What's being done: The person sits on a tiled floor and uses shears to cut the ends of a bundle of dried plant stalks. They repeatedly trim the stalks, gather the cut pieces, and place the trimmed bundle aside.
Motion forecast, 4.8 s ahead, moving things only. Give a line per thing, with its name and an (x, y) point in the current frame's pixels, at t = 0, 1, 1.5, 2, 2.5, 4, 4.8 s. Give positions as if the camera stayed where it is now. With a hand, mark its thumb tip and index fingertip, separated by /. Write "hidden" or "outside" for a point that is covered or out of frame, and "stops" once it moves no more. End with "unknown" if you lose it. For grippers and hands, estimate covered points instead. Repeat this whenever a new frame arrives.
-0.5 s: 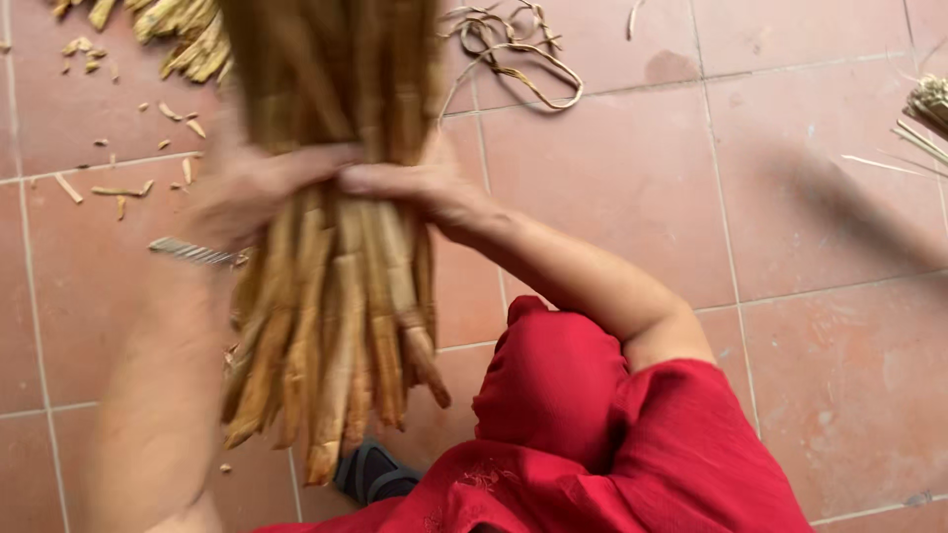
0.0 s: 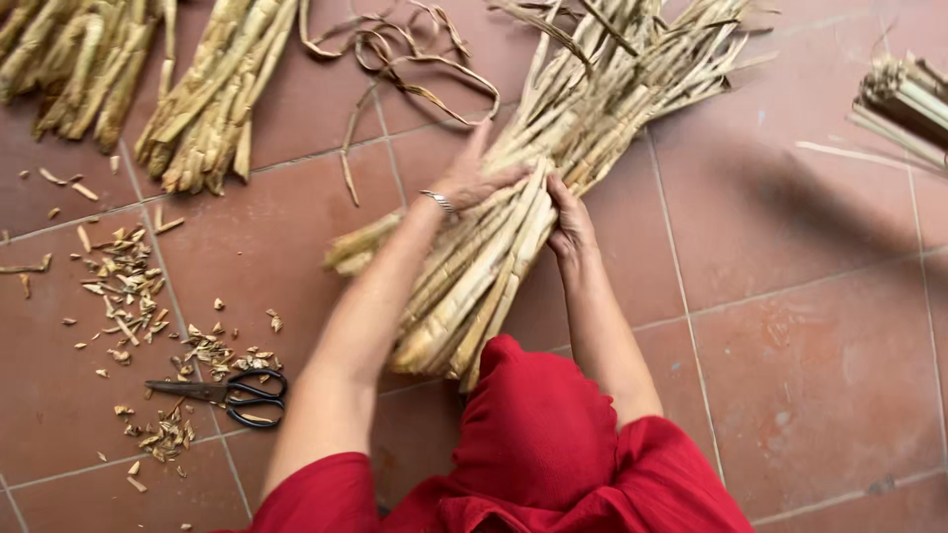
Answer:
large bundle of dried stalks: (548, 155) (548, 153) (614, 197) (613, 196) (615, 132) (533, 110) (533, 110)
black-handled shears: (225, 394) (225, 394) (225, 394) (225, 394) (225, 394) (184, 377) (32, 332)
left hand: (531, 171)/(487, 106) (483, 262)/(449, 189) (490, 237)/(483, 178) (490, 255)/(468, 187) (484, 238)/(467, 185) (115, 310)/(102, 297) (44, 325)/(43, 315)
right hand: (547, 162)/(534, 151) (525, 251)/(551, 222) (625, 260)/(661, 247) (617, 265)/(688, 248) (500, 213)/(509, 168) (243, 376)/(225, 348) (81, 349)/(69, 289)

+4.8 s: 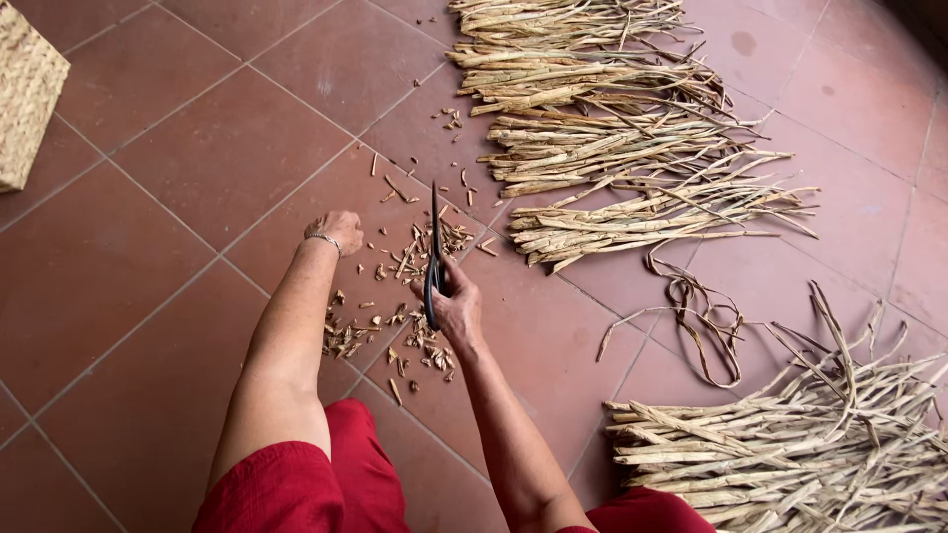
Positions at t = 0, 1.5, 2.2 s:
black-handled shears: (434, 266) (115, 302) (169, 327)
left hand: (364, 239)/(364, 233) outside unknown
right hand: (408, 285)/(432, 253) (256, 403)/(214, 303) (286, 398)/(260, 378)

